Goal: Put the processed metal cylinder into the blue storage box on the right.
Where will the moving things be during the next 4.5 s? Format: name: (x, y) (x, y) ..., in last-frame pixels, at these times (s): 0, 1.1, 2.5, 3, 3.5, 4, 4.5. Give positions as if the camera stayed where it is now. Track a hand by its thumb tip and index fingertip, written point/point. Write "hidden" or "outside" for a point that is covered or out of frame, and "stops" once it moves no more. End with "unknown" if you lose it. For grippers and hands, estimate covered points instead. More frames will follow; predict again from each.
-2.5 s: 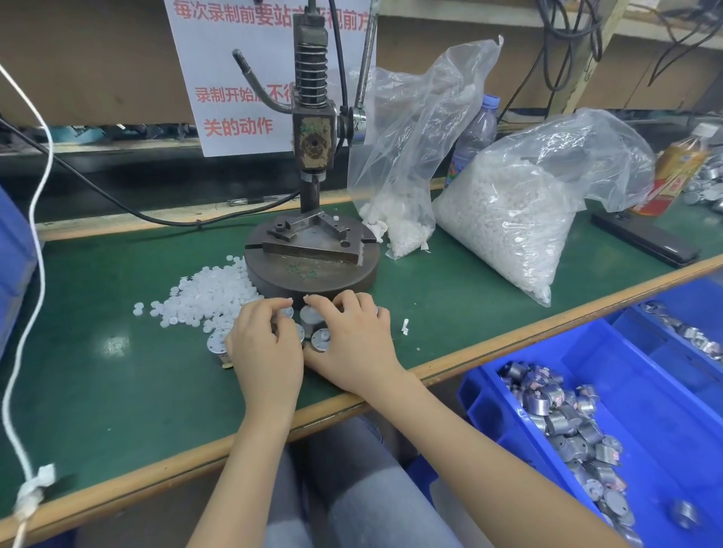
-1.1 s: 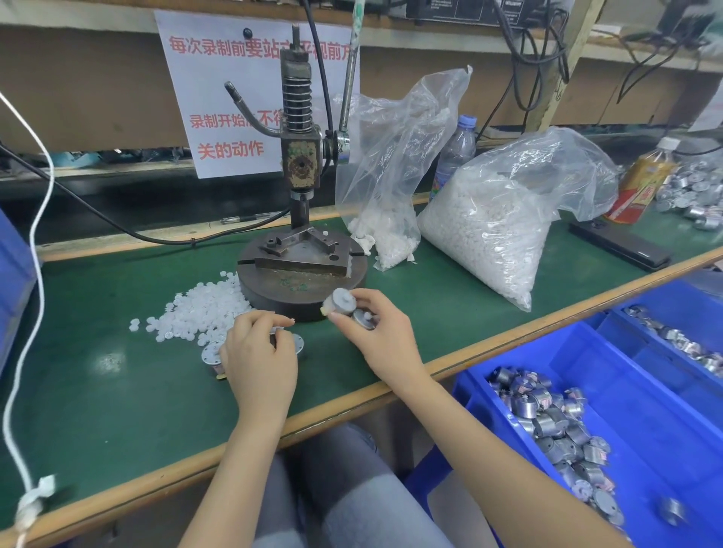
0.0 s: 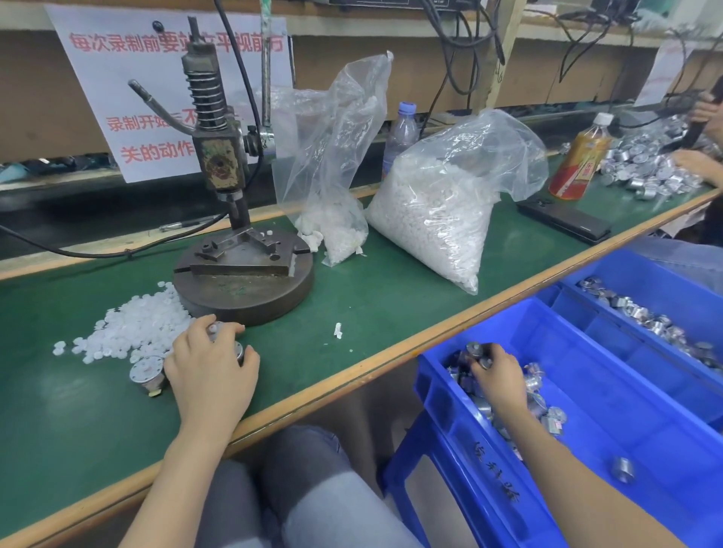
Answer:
second bunch of silver metal cylinders: (227, 340) (227, 340) (219, 357) (334, 321) (513, 354) hidden hidden
left hand: (241, 354)/(233, 336) (150, 343)/(157, 327) (163, 320)/(175, 297) (173, 318)/(190, 302) (175, 324)/(198, 312) (194, 333)/(207, 322) (179, 339)/(199, 326)
right hand: (468, 357)/(481, 353) (253, 375)/(252, 341) (198, 367)/(231, 346) (303, 326)/(324, 320) (494, 339)/(500, 363) (454, 357)/(481, 354) (398, 281)/(394, 270)

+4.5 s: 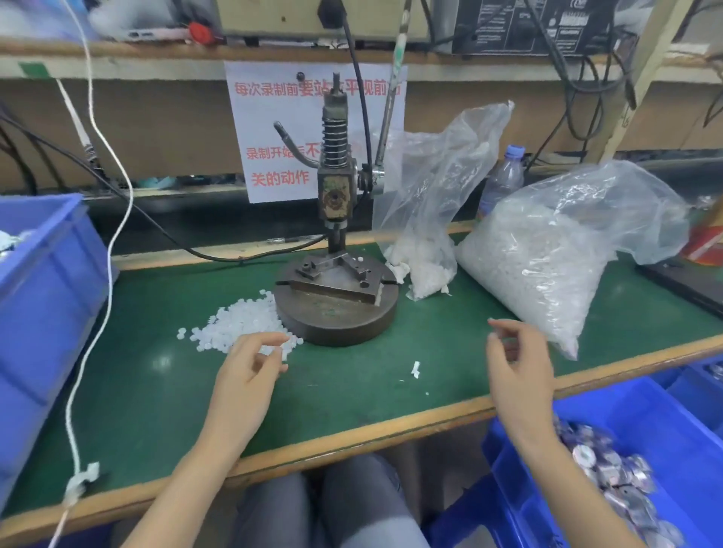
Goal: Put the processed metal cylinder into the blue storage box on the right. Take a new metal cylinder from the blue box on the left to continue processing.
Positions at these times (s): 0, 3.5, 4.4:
third bunch of silver metal cylinders: hidden outside (173, 293)
left hand: (275, 348)/(294, 339) (16, 254)/outside (184, 301)/(179, 291)
right hand: (488, 331)/(485, 319) (251, 333)/(235, 333) (243, 334)/(230, 333)

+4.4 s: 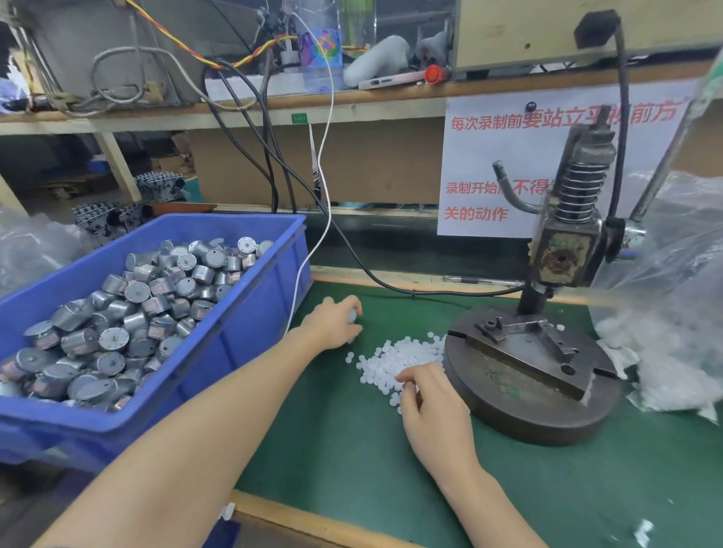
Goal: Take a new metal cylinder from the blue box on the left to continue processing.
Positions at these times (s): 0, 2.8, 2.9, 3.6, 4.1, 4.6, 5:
third bunch of silver metal cylinders: (351, 315) (317, 331) stops
fourth bunch of silver metal cylinders: hidden hidden (208, 302) (372, 313) (377, 330) (368, 336) (368, 336)
right hand: (408, 383)/(395, 377) (419, 394)/(404, 392) (418, 394)/(403, 392) (417, 392)/(402, 395) (415, 390)/(400, 392) (414, 394)/(397, 395) (412, 399)/(395, 399)

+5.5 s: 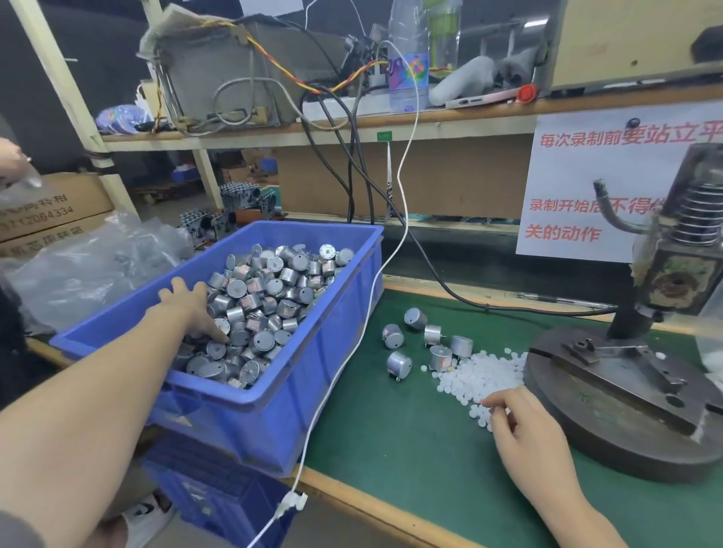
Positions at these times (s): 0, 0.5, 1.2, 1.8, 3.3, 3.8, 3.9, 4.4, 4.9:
fifth bunch of silver metal cylinders: hidden hidden hidden (261, 328) (388, 260) (382, 335) (383, 336) (374, 357) (374, 357)
left hand: (228, 341)/(199, 293) (230, 340)/(206, 294) (252, 339)/(265, 313) (255, 343)/(270, 329) (402, 260)/(398, 250) (378, 331)/(377, 322) (382, 332)/(375, 328) (417, 312)/(397, 294) (262, 390)/(285, 351)

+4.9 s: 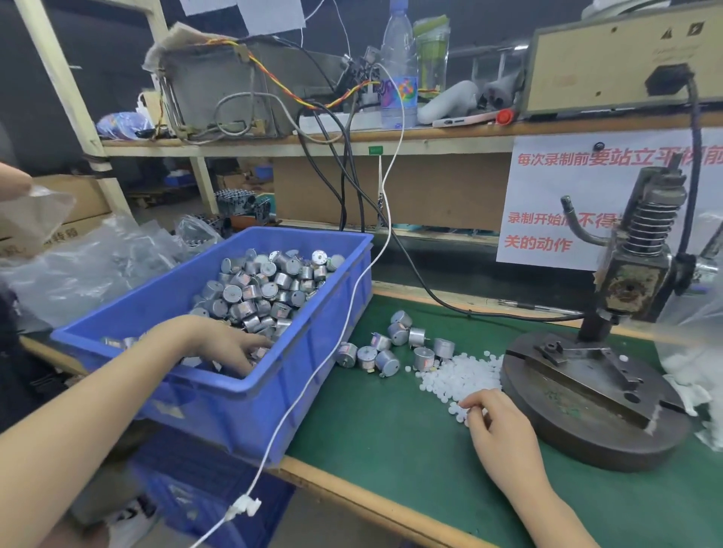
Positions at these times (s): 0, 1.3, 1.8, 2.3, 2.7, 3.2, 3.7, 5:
sixth bunch of silver metal cylinders: hidden hidden hidden (267, 335) (300, 275) (453, 327) (468, 339) (450, 333)
single silver metal cylinder: hidden hidden hidden hidden (304, 251) (458, 301) (473, 319) (482, 399)
right hand: (473, 411)/(458, 410) (473, 412)/(459, 412) (473, 412)/(459, 413) (474, 411)/(458, 412) (474, 406)/(460, 407) (477, 408)/(465, 407) (477, 403)/(464, 402) (460, 397)/(474, 369)

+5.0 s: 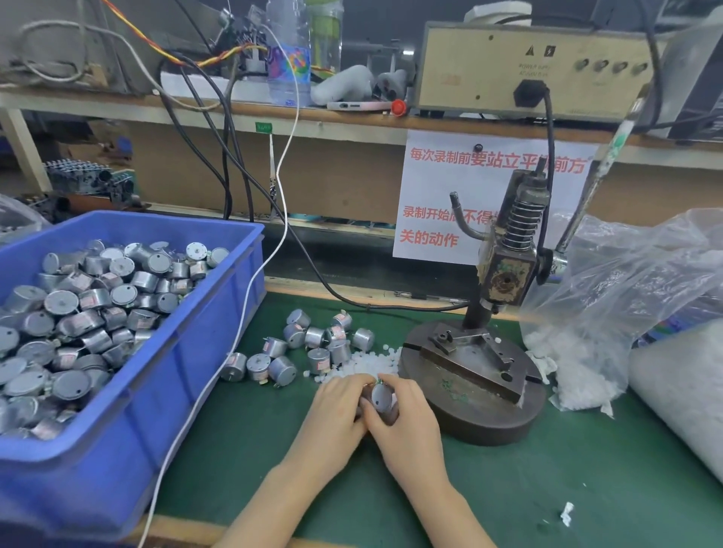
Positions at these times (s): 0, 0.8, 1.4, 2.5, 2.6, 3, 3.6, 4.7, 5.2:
single silver metal cylinder: (383, 398) (393, 393) (363, 421) hidden hidden hidden (360, 412) (474, 352) (478, 343)
left hand: (363, 402)/(378, 379) (369, 423)/(367, 414) (329, 397)/(345, 412) (325, 387)/(336, 405) (331, 388)/(337, 409) (333, 389)/(333, 413) (343, 398)/(349, 414) (361, 388)/(361, 396) (368, 391)/(366, 394)
right hand: (361, 399)/(374, 368) (389, 385)/(383, 360) (357, 407)/(353, 378) (342, 424)/(344, 377) (340, 426)/(340, 380) (339, 418)/(338, 376) (343, 412)/(348, 371) (454, 355)/(469, 333) (457, 340)/(486, 333)

